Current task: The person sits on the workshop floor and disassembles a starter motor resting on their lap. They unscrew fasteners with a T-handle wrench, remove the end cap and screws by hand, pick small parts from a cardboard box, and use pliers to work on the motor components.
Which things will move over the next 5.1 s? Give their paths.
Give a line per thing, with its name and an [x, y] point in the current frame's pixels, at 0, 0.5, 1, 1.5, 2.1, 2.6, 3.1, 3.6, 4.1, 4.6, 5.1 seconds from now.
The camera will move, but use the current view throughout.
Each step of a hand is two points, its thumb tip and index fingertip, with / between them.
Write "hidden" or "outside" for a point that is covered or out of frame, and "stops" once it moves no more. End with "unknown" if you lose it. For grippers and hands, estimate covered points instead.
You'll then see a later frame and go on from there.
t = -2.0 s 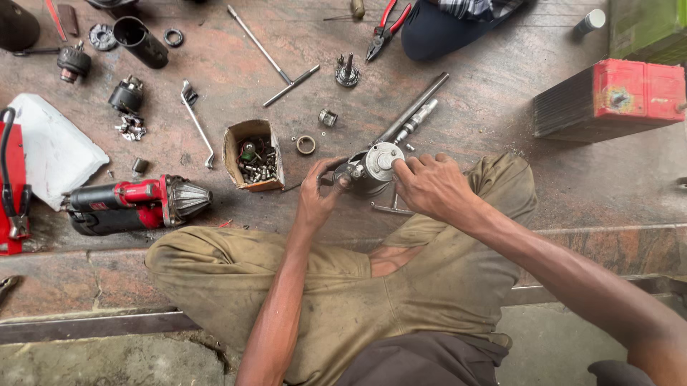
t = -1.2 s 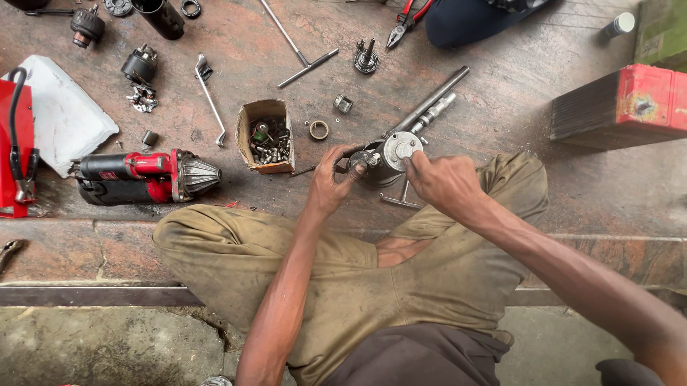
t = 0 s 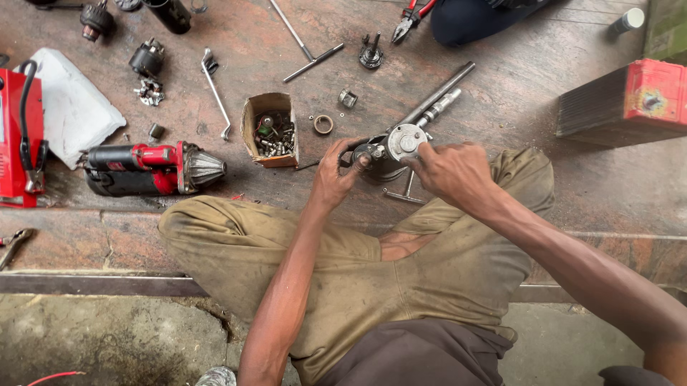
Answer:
long thin dark through-bolt: [311, 164] [311, 164] [311, 164] [311, 164] [311, 164] [311, 164] [311, 164] [340, 156] [419, 123] [489, 99] [457, 87]
left hand: [369, 158]/[362, 140] [369, 159]/[360, 140] [369, 160]/[360, 142] [369, 158]/[361, 140] [285, 137]/[284, 112] [310, 136]/[299, 121] [335, 159]/[332, 139] [322, 157]/[331, 148] [351, 124]/[339, 88] [394, 118]/[394, 96] [352, 113]/[342, 82]
right hand: [410, 166]/[434, 163] [412, 158]/[429, 162] [412, 157]/[427, 157] [411, 156]/[428, 156] [414, 160]/[432, 162] [414, 161]/[431, 159] [414, 166]/[428, 162] [422, 171]/[440, 170] [438, 174]/[450, 167] [470, 159]/[484, 158] [447, 140]/[440, 127]

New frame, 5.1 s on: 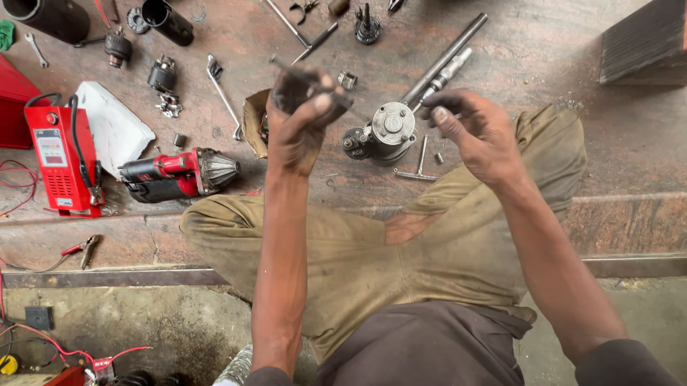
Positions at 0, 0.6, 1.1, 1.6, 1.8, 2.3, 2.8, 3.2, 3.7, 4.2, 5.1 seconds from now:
long thin dark through-bolt: [317, 89] [245, 181] [212, 191] [348, 110] [357, 119] hidden hidden hidden hidden hidden hidden
left hand: [326, 103]/[312, 73] [308, 146]/[294, 114] [360, 101]/[343, 74] [379, 95]/[373, 75] [384, 104]/[384, 87] [384, 112]/[391, 81] [372, 169]/[365, 116] [387, 172]/[384, 119] [379, 165]/[375, 121] [376, 162]/[368, 120] [384, 164]/[375, 119]
right hand: [435, 114]/[428, 101] [387, 168]/[377, 161] [393, 218]/[377, 200] [412, 203]/[402, 184] [411, 203]/[401, 183] [415, 149]/[409, 120] [408, 105]/[404, 94] [411, 108]/[407, 92] [399, 111]/[407, 108] [376, 109]/[394, 106] [394, 105]/[406, 101]

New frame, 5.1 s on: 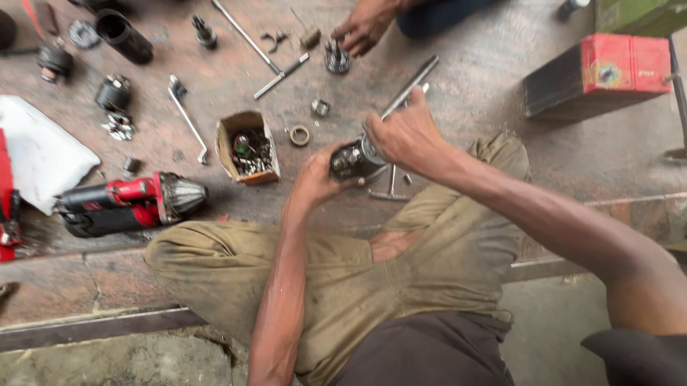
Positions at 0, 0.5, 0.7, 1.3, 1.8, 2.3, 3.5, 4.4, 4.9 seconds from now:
black starter motor with silver end cap: [359, 158] [369, 154] [375, 152] [380, 146] [377, 151] stops
short steel T-handle wrench: [391, 187] [391, 187] [391, 187] [391, 187] [404, 182] [391, 182] [464, 164] [388, 114] [383, 107]
small steel socket: [404, 133] [404, 133] [404, 133] [404, 133] [404, 133] hidden [396, 167] hidden hidden
left hand: [362, 185]/[351, 143] [369, 181]/[358, 138] [372, 180]/[359, 136] [373, 183]/[356, 135] [437, 179]/[441, 160] [404, 129]/[403, 129] [390, 168]/[403, 158] [366, 131]/[373, 114] [379, 129]/[381, 111]
right hand: [371, 129]/[382, 126] [378, 126]/[393, 119] [379, 123]/[399, 119] [417, 99]/[429, 97] [360, 190]/[359, 187] [363, 183]/[361, 185] [495, 172]/[487, 148] [415, 104]/[385, 99] [418, 110]/[392, 96]

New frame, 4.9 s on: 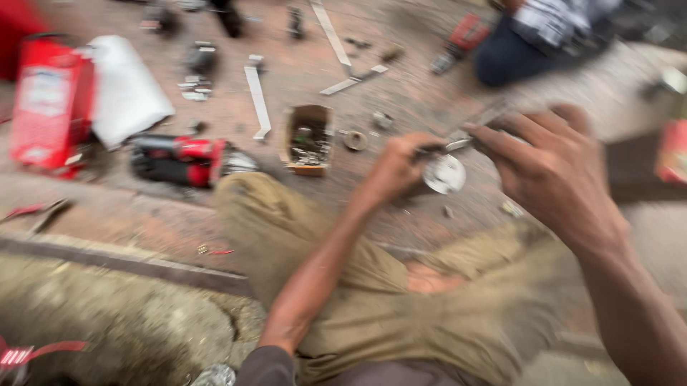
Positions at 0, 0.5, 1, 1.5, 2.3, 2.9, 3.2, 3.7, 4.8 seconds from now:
left hand: [440, 157]/[448, 140] [454, 159]/[463, 140] [456, 158]/[468, 138] stops
right hand: [494, 151]/[473, 131] [507, 150]/[484, 115] [494, 143]/[499, 104] [499, 151]/[511, 139] [535, 137]/[493, 117] [523, 141]/[494, 122] [532, 124]/[502, 109] [512, 129]/[504, 84] [502, 135]/[518, 126]

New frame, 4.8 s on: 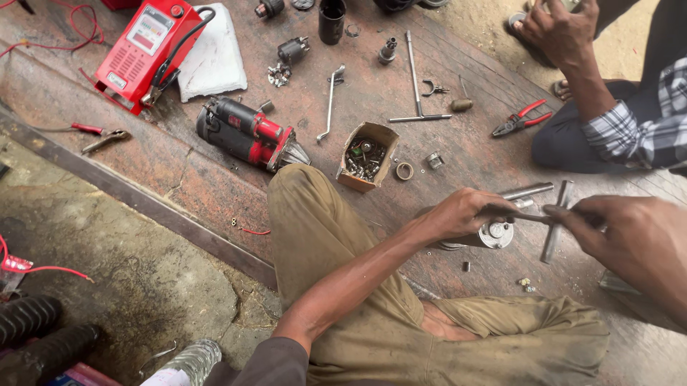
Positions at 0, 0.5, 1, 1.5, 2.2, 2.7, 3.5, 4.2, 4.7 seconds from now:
short steel T-handle wrench: [535, 218] [532, 207] [535, 209] [533, 212] [532, 207] [531, 202] [533, 208] [535, 210] [528, 209]
right hand: [560, 213]/[576, 210] [556, 215]/[565, 184] [557, 216]/[556, 194] [594, 235]/[558, 196] [573, 227]/[565, 196] [600, 243]/[547, 204] [563, 220]/[562, 204] [561, 223]/[570, 193] [560, 221]/[567, 194]

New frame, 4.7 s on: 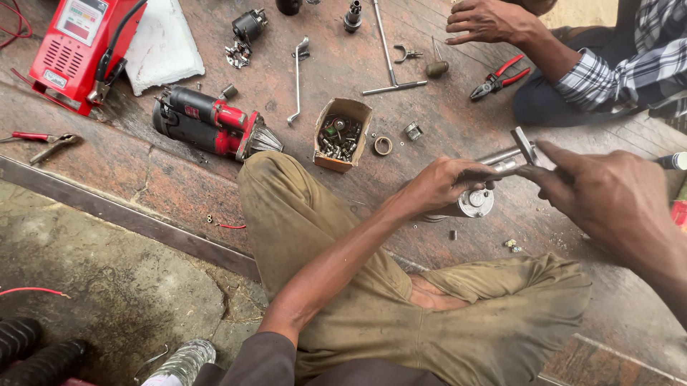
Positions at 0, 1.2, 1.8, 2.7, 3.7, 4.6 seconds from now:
short steel T-handle wrench: [509, 173] [505, 187] [513, 168] [505, 174] stops
right hand: [541, 182]/[546, 154] [553, 192]/[515, 161] [539, 179]/[540, 153] [557, 186]/[526, 168] [538, 180]/[520, 150] [530, 182]/[546, 162]

